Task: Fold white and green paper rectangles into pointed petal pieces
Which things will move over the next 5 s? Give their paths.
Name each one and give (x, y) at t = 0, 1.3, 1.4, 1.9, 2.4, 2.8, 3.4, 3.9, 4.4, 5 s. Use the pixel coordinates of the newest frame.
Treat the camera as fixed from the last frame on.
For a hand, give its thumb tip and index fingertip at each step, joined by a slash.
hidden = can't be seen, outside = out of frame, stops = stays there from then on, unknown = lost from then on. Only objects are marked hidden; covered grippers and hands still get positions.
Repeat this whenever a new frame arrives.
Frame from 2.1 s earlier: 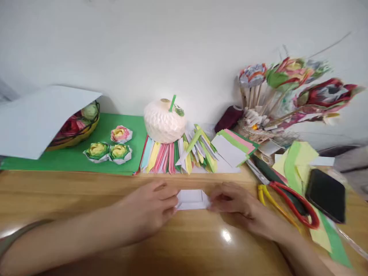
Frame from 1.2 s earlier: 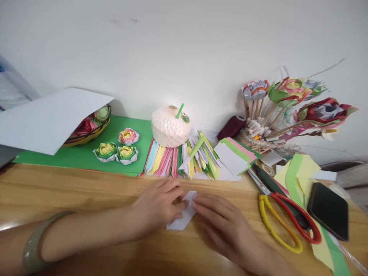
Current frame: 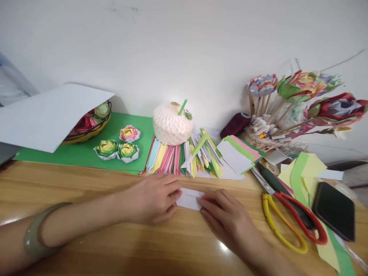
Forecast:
left hand: (179, 204)/(179, 197) (180, 191)/(176, 197) (180, 191)/(177, 197) (179, 190)/(175, 197) (177, 196)/(179, 200) (175, 194)/(180, 195) (179, 215)/(187, 203) (179, 218)/(187, 203) (177, 217)/(184, 204) (183, 207)/(181, 207)
right hand: (205, 208)/(197, 202) (206, 203)/(202, 205) (207, 205)/(201, 207) (206, 198)/(203, 204) (201, 200)/(203, 207) (201, 198)/(205, 206) (204, 209)/(196, 199) (195, 248)/(186, 202) (214, 229)/(202, 193) (201, 211)/(195, 208)

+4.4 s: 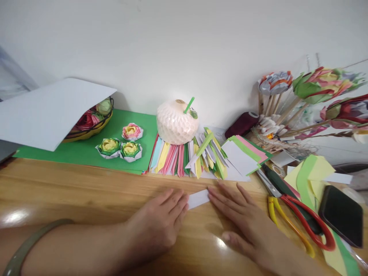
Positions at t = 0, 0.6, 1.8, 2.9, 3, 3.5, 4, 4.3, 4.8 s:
white paper petal piece: (197, 199) (195, 203) (189, 200) (194, 215) (195, 212) (199, 203) (202, 201) (228, 170) (211, 147)
left hand: (181, 220)/(188, 206) (187, 209)/(185, 209) (181, 198)/(182, 197) (201, 215)/(192, 218) (199, 211)/(193, 218) (187, 197)/(192, 205) (186, 195)/(186, 206) (182, 183)/(186, 188) (185, 198)/(189, 208)
right hand: (218, 232)/(206, 195) (206, 214)/(199, 211) (201, 198)/(201, 203) (202, 215)/(200, 223) (203, 215)/(199, 221) (217, 208)/(213, 216) (225, 205)/(220, 213) (250, 187)/(242, 184) (241, 163)/(233, 156)

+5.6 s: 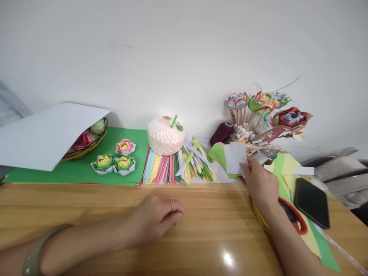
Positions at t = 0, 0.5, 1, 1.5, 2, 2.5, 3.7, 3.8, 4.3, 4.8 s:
white paper rectangle: (237, 156) (214, 182) (187, 205) (190, 204) stops
left hand: (179, 211)/(184, 219) (182, 213)/(188, 211) (177, 209)/(177, 216) (175, 203)/(180, 203) (171, 202)/(172, 204) (171, 199)/(172, 204) (175, 222)/(181, 212) (172, 222)/(176, 213) (175, 223)/(178, 212) (173, 221)/(175, 211)
right hand: (244, 164)/(245, 160) (229, 188)/(225, 188) (200, 211)/(198, 216) (204, 201)/(206, 208) (205, 199)/(208, 209) (205, 199)/(208, 208) (220, 225)/(199, 208) (228, 225)/(203, 205) (202, 229)/(184, 207) (218, 225)/(202, 210)

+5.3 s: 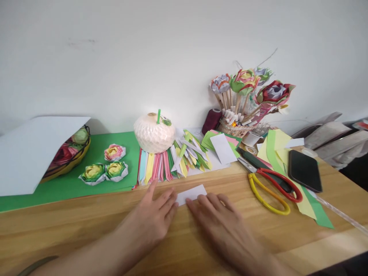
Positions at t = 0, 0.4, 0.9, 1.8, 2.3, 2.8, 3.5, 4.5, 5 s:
white paper rectangle: (191, 195) (187, 196) (185, 200) (190, 201) (188, 194) (190, 199) (189, 192) stops
left hand: (176, 215)/(177, 206) (163, 218)/(172, 211) (149, 224)/(171, 212) (182, 223)/(189, 228) (174, 208)/(182, 211) (178, 205)/(179, 212) (177, 206)/(180, 211) (180, 211)/(179, 214) (179, 212)/(178, 215)
right hand: (203, 214)/(188, 203) (217, 205)/(203, 195) (206, 201)/(198, 194) (191, 239)/(183, 239) (192, 204)/(188, 204) (190, 213)/(189, 212) (189, 207)/(190, 211) (189, 201)/(191, 208) (191, 199)/(191, 204)

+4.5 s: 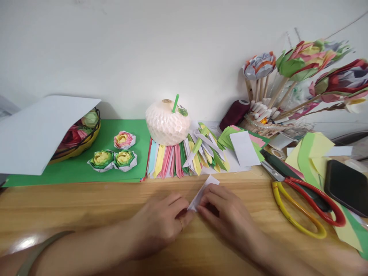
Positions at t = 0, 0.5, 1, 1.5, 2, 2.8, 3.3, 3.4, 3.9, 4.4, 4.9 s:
white paper rectangle: (202, 194) (202, 194) (201, 213) (210, 223) (209, 230) stops
left hand: (191, 214)/(189, 216) (190, 216)/(188, 217) (187, 206)/(188, 202) (186, 213)/(189, 210) (187, 212)/(193, 204) (189, 212)/(195, 204) (188, 212)/(196, 201) (188, 211)/(195, 202) (188, 217)/(196, 207) stops
right hand: (201, 204)/(203, 212) (203, 202)/(203, 208) (205, 232)/(190, 219) (208, 198)/(202, 196) (206, 196)/(203, 198) (206, 208)/(198, 204) (207, 210)/(199, 207) (207, 212)/(198, 207) (206, 204)/(198, 195) (207, 205)/(196, 200) (206, 205)/(196, 202)

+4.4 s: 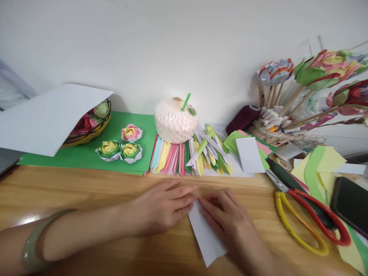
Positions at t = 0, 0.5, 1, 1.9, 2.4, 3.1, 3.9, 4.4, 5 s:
white paper rectangle: (206, 232) (207, 232) (206, 232) (206, 233) (203, 232) (205, 202) (205, 198) stops
left hand: (188, 212)/(196, 206) (187, 213)/(194, 205) (186, 213)/(195, 205) (188, 217)/(198, 211) (186, 215)/(195, 208) (193, 221)/(193, 221) (190, 219)/(183, 222) (193, 220)/(187, 220) (190, 223)/(192, 218)
right hand: (207, 206)/(196, 199) (206, 205)/(196, 201) (206, 207)/(197, 198) (205, 208)/(192, 197) (214, 217)/(201, 206) (212, 216)/(205, 220) (207, 210)/(207, 220) (205, 208)/(207, 217) (214, 221)/(203, 221)

